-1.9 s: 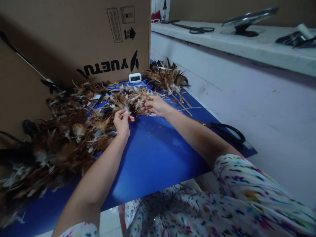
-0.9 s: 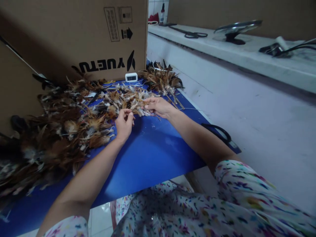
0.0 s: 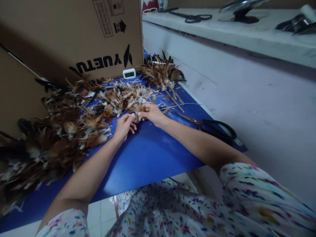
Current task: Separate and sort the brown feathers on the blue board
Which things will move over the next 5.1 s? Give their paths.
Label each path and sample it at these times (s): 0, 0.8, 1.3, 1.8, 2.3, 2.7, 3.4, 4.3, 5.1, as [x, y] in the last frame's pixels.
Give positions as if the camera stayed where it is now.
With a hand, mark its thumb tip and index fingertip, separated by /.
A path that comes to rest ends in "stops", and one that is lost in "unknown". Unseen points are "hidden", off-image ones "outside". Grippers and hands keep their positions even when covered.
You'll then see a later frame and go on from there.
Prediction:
small bunch of brown feathers: [137, 113] [127, 107] [136, 109] [137, 109] [134, 107] [137, 109] [137, 109] [137, 109] [130, 105]
left hand: [136, 114]/[135, 119] [125, 110]/[123, 115] [134, 114]/[133, 118] [137, 116]/[135, 118] [131, 113]/[128, 117] [134, 113]/[132, 117] [135, 115]/[133, 117] [139, 117]/[137, 119] [131, 111]/[129, 115]
right hand: [137, 114]/[139, 111] [140, 109]/[141, 107] [132, 117]/[136, 119] [136, 114]/[138, 115] [139, 110]/[143, 109] [135, 113]/[138, 113] [135, 115]/[138, 115] [134, 112]/[138, 115] [144, 131]/[144, 131]

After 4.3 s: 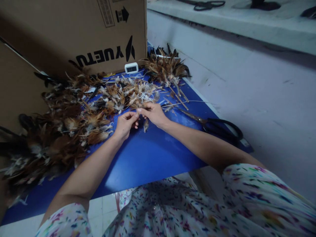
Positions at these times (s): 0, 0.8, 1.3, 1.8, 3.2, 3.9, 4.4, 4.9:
small bunch of brown feathers: [139, 105] [132, 102] [136, 104] [138, 108] [140, 107] [118, 100] [118, 99] [133, 108]
small brown feather with pale fluff: [146, 125] [145, 128] [141, 116] hidden hidden hidden hidden hidden
left hand: [141, 114]/[139, 117] [133, 108]/[130, 112] [136, 111]/[134, 113] [140, 114]/[138, 117] [139, 114]/[137, 118] [121, 106]/[121, 111] [122, 106]/[121, 110] [132, 111]/[131, 116]
right hand: [137, 109]/[141, 112] [146, 128]/[146, 129] [143, 114]/[142, 116] [144, 110]/[141, 111] [151, 97]/[149, 97] [135, 100]/[134, 101] [142, 99]/[141, 100] [136, 103]/[138, 104]

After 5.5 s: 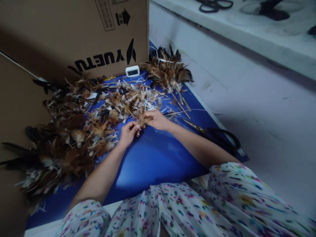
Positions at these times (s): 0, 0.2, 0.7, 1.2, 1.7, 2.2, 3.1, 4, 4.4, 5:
small bunch of brown feathers: [141, 121] [142, 121] [141, 123] [143, 121] [129, 112] [127, 111] [128, 111] [137, 118] [139, 118] [140, 118]
left hand: [140, 125]/[139, 129] [140, 125]/[140, 130] [141, 125]/[139, 129] [141, 126]/[139, 129] [132, 120]/[130, 123] [130, 119]/[128, 122] [131, 120]/[129, 123] [137, 123]/[135, 126] stops
right hand: [141, 122]/[142, 123] [142, 123]/[141, 124] [140, 124]/[142, 125] [141, 123]/[142, 126] [148, 111]/[146, 111] [145, 115]/[147, 117] [144, 108]/[148, 112] [138, 116]/[140, 112] [137, 120]/[139, 115] [138, 120]/[140, 117]

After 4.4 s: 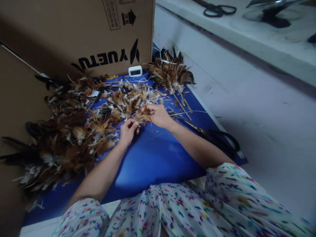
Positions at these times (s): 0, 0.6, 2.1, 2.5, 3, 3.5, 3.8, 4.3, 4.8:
small bunch of brown feathers: [141, 117] [142, 117] [129, 110] [129, 110] [132, 110] [133, 111] [133, 111] [134, 112] [135, 112]
narrow brown feather: hidden hidden [149, 110] [150, 101] [152, 106] [151, 109] [152, 109] [146, 116] [145, 118]
left hand: [139, 122]/[137, 126] [140, 123]/[139, 126] [132, 118]/[129, 120] [132, 118]/[130, 120] [134, 118]/[132, 121] [134, 118]/[133, 121] [134, 119]/[133, 122] [137, 120]/[136, 123] [139, 121]/[138, 124]
right hand: [139, 119]/[142, 114] [141, 119]/[142, 116] [147, 111]/[149, 110] [145, 111]/[146, 106] [144, 109]/[144, 108] [143, 115]/[142, 110] [143, 113]/[142, 113] [140, 117]/[139, 117] [141, 116]/[140, 119]

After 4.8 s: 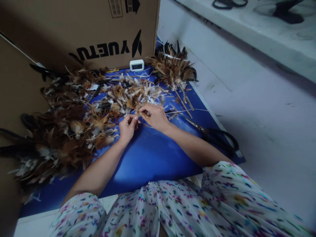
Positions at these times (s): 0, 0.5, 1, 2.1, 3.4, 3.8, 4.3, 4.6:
small bunch of brown feathers: [136, 107] [136, 108] [135, 108] [136, 108] [134, 107] [132, 107] [128, 105] [128, 105]
left hand: [139, 117]/[138, 120] [138, 116]/[138, 120] [138, 116]/[137, 119] [139, 116]/[137, 120] [135, 115]/[134, 117] [134, 115]/[131, 117] [131, 113]/[128, 115] [132, 113]/[129, 115]
right hand: [142, 112]/[140, 114] [140, 114]/[138, 116] [140, 113]/[139, 114] [141, 113]/[140, 114] [147, 103]/[145, 102] [150, 123]/[145, 120] [147, 114]/[147, 114] [147, 112]/[147, 113]

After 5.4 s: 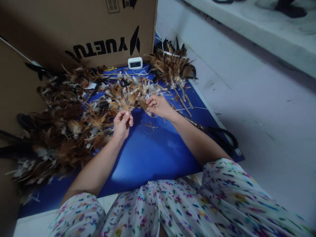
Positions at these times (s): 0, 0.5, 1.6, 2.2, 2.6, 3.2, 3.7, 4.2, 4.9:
small bunch of brown feathers: [127, 104] [127, 104] [128, 104] [142, 115] [141, 114] [140, 112] [141, 113] [142, 114] [142, 115]
slender brown feather: [144, 104] [144, 108] [142, 112] [155, 103] [155, 111] [151, 107] [147, 109] hidden hidden
left hand: [130, 113]/[128, 115] [130, 112]/[128, 115] [131, 113]/[128, 115] [139, 120]/[136, 122] [139, 120]/[139, 122] [138, 118]/[136, 121] [138, 119]/[138, 121] stops
right hand: [148, 110]/[147, 105] [149, 115]/[148, 114] [146, 118]/[145, 119] [145, 100]/[150, 96] [143, 106]/[145, 100] [145, 109]/[143, 103] [143, 113]/[139, 106] [145, 104]/[146, 97] [142, 114]/[138, 109]

